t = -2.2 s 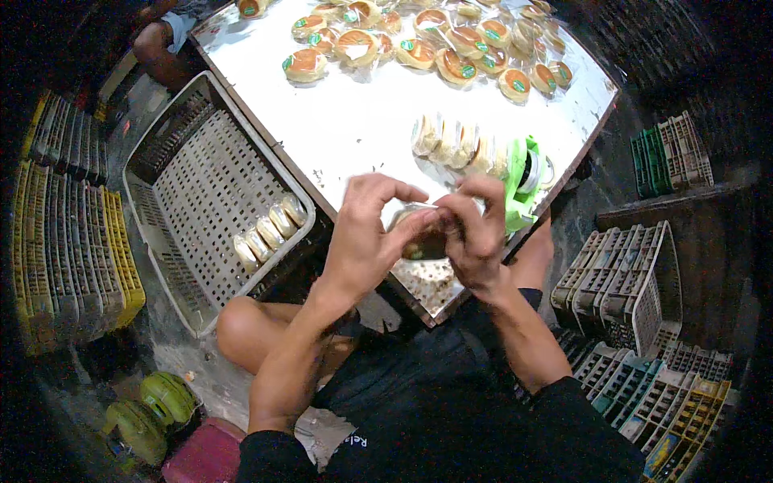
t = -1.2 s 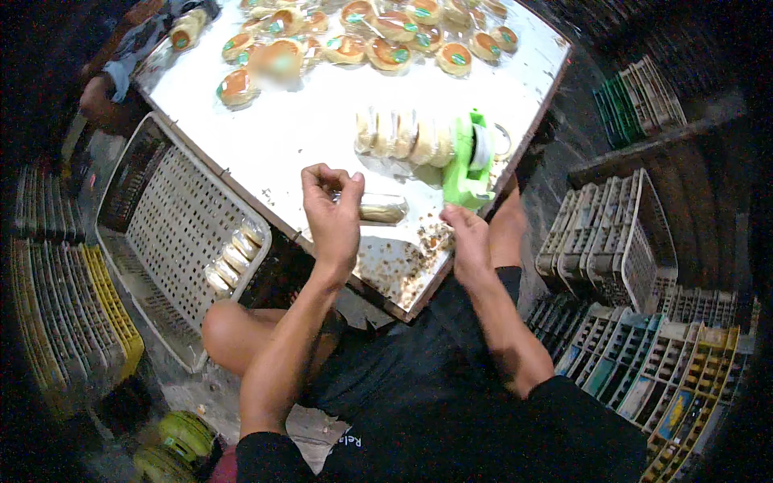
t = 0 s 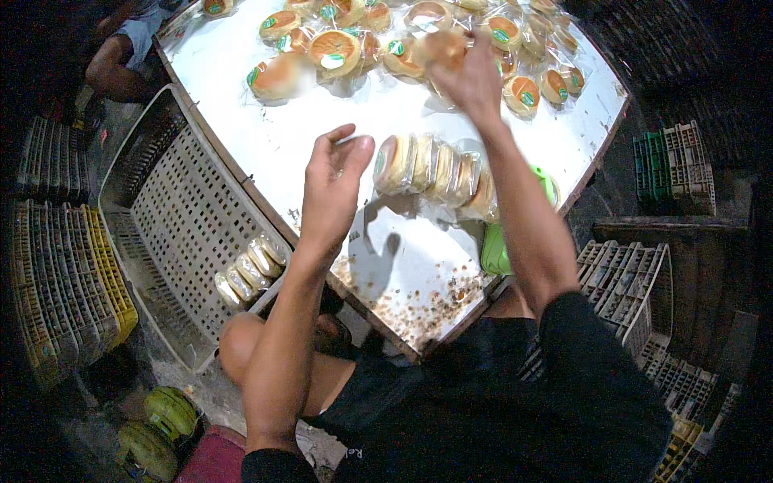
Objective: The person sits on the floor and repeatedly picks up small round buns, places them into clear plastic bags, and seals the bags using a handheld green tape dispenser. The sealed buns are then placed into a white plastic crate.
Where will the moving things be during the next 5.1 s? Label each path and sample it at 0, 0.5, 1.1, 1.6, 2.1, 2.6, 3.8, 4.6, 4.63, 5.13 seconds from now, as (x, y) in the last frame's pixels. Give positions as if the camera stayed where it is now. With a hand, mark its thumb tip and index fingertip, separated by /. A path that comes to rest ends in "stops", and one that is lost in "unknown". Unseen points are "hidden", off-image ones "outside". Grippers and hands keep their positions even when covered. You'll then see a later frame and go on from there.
bagged round bun: (442, 51) (412, 313) (410, 356) (396, 358) (401, 349) (412, 326) (403, 298) hidden hidden hidden
row of bagged buns: (432, 169) (432, 169) (432, 169) (432, 169) (432, 169) (432, 169) (432, 169) (412, 170) (395, 168) (194, 319)
left hand: (362, 139)/(356, 129) (367, 252)/(372, 251) (353, 240)/(367, 243) (375, 262)/(391, 259) (398, 273)/(336, 199) (405, 287)/(393, 283) (395, 255)/(378, 254) (395, 189)/(398, 130) (374, 189)/(376, 129) (210, 334)/(178, 304)
right hand: (429, 64)/(467, 36) (443, 269)/(456, 255) (510, 280)/(497, 269) (405, 336)/(441, 275) (421, 288)/(412, 274) (423, 280)/(435, 271) (412, 268)/(423, 247) (433, 181)/(421, 129) (417, 176)/(400, 126) (213, 305)/(184, 293)

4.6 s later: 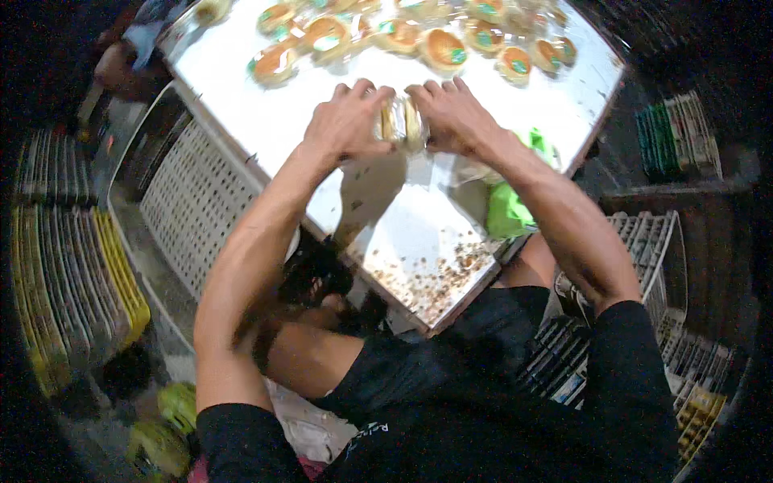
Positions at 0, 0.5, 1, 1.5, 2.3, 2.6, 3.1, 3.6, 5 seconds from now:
row of bagged buns: (400, 122) (207, 290) (213, 295) stops
bagged round bun: (326, 37) (326, 37) (326, 37) (409, 122) (418, 276) (396, 282) (427, 263) (431, 290) (440, 219)
left hand: (381, 151)/(381, 95) (219, 311)/(188, 281) (297, 85)/(263, 61) (406, 95)/(344, 91) (372, 215)/(374, 216) (356, 199)/(353, 208) (407, 203)/(411, 205) (424, 226)/(389, 172) (429, 184)/(410, 182)
right hand: (423, 140)/(404, 91) (223, 281)/(193, 269) (327, 185)/(332, 148) (426, 153)/(462, 131) (480, 207)/(478, 198) (508, 220)/(496, 210) (473, 234)/(490, 186) (439, 244)/(444, 222) (510, 228)/(493, 240)

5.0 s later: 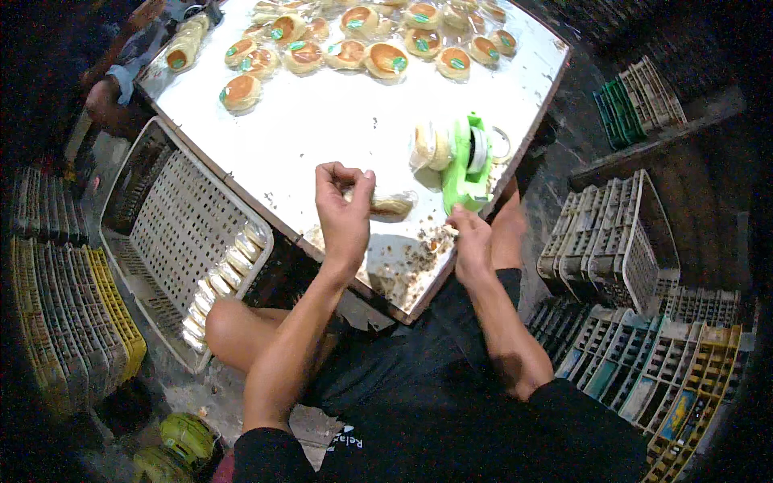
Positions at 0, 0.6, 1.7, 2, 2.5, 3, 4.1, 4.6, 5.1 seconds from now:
bagged round bun: (384, 204) (363, 151) (400, 140) stops
bagged round bun: (386, 60) (386, 60) (377, 225) (390, 236) (356, 248) (361, 221) (368, 219) (271, 157) (382, 141)
bagged round bun: hidden hidden hidden hidden hidden hidden (331, 120) (329, 144) (468, 83)
left hand: (369, 174)/(352, 177) (370, 143)/(366, 132) (326, 175)/(342, 185) (371, 201)/(350, 179) (339, 200)/(327, 178) (338, 211)/(327, 217) (355, 195)/(336, 199) (289, 165)/(268, 153) (366, 123)/(375, 137)
right hand: (460, 208)/(448, 223) (395, 146)/(404, 135) (428, 146)/(422, 151) (424, 165)/(416, 165) (359, 217)/(354, 190) (365, 203)/(371, 198) (374, 206)/(381, 192) (329, 171)/(336, 133) (451, 93)/(469, 65)

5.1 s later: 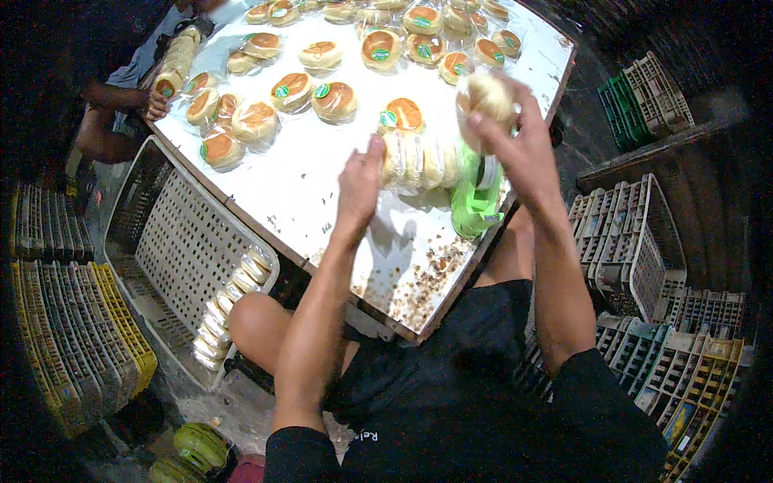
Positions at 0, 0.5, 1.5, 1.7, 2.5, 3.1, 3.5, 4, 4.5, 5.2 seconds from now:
bagged round bun: (486, 106) (384, 220) (368, 265) (362, 273) (386, 257) (388, 243) (377, 251) (338, 158) (366, 166) (366, 166)
bagged round bun: (401, 117) (401, 117) (401, 117) (401, 117) (401, 117) (401, 117) (401, 117) (403, 116) (375, 73) (386, 268)
left hand: (374, 141)/(384, 153) (339, 180)/(346, 167) (352, 219)/(360, 219) (358, 233)/(348, 213) (371, 230)/(363, 237) (361, 215)/(342, 219) (368, 226)/(350, 228) (358, 170)/(343, 157) (312, 145)/(304, 141) (331, 225)/(314, 210)
right hand: (467, 114)/(485, 81) (415, 214)/(426, 177) (366, 255)/(383, 199) (374, 244)/(372, 220) (397, 229)/(401, 224) (500, 201)/(499, 211) (387, 241)/(391, 226) (393, 139)/(411, 118) (365, 76)/(393, 53) (441, 204)/(433, 197)

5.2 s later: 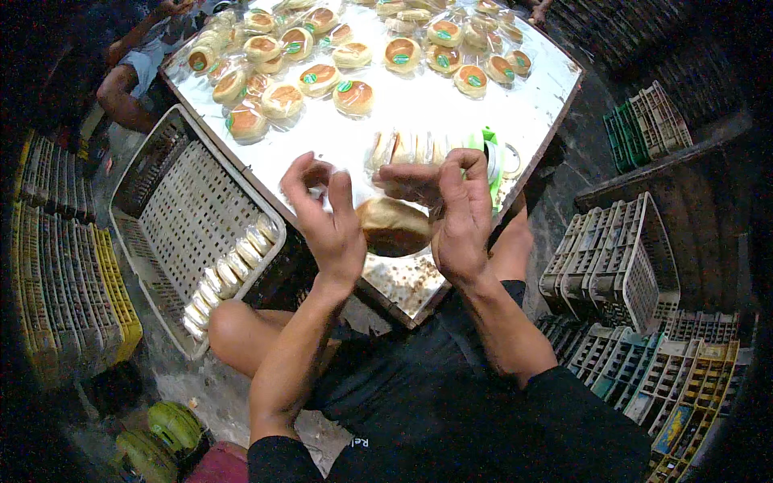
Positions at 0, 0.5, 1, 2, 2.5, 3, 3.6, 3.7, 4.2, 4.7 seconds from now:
bagged round bun: (394, 226) (372, 234) (374, 244) (387, 223) (368, 221) (333, 143) (360, 155) stops
bagged round bun: (353, 97) (353, 97) (353, 97) (353, 97) (353, 97) (353, 97) (337, 102) (330, 139) (378, 216) (398, 239)
left hand: (351, 178)/(335, 168) (364, 197)/(356, 191) (368, 204)/(318, 159) (367, 191)/(358, 193) (356, 194)/(345, 197) (359, 154)/(342, 141) (265, 128)/(292, 135) (272, 132)/(310, 135) (340, 188)/(346, 189) (374, 187)/(376, 190)
right hand: (448, 165)/(442, 161) (373, 225)/(383, 180) (382, 211)/(373, 195) (495, 186)/(498, 198) (374, 213)/(377, 200) (379, 123)/(393, 110) (357, 122)/(352, 66) (383, 145)/(397, 86) (419, 172)/(414, 176) (420, 187)/(420, 169)

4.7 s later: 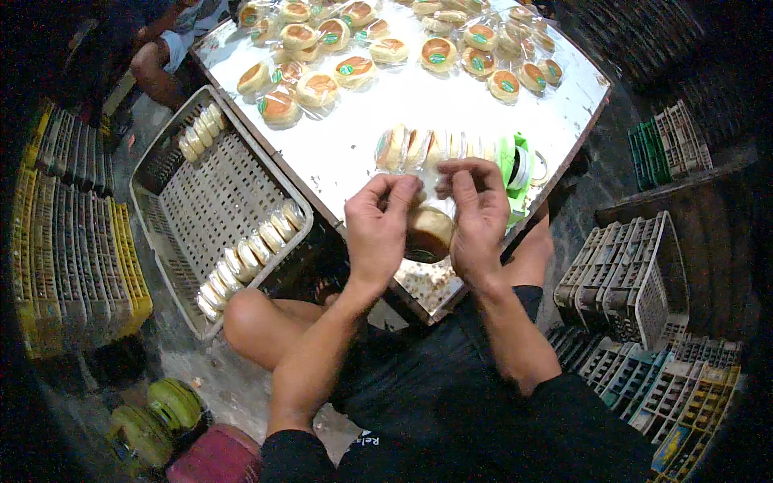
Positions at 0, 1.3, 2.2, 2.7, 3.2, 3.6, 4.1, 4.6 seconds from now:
bagged round bun: (428, 233) (410, 215) (403, 218) (371, 153) stops
bagged round bun: (355, 71) (355, 71) (355, 71) (355, 71) (344, 148) (404, 217) (400, 243) (392, 230)
left hand: (409, 180)/(409, 183) (388, 180)/(374, 180) (387, 165)/(368, 152) (362, 145)/(342, 138) (299, 125)/(312, 126) (356, 171)/(368, 179) (362, 179)/(370, 184) (370, 178)/(379, 183)
right hand: (455, 183)/(455, 166) (518, 195)/(522, 199) (413, 191)/(412, 176) (372, 81)/(397, 80) (353, 141)/(379, 102) (465, 157)/(454, 158) (473, 164)/(459, 161) (415, 202)/(423, 167)

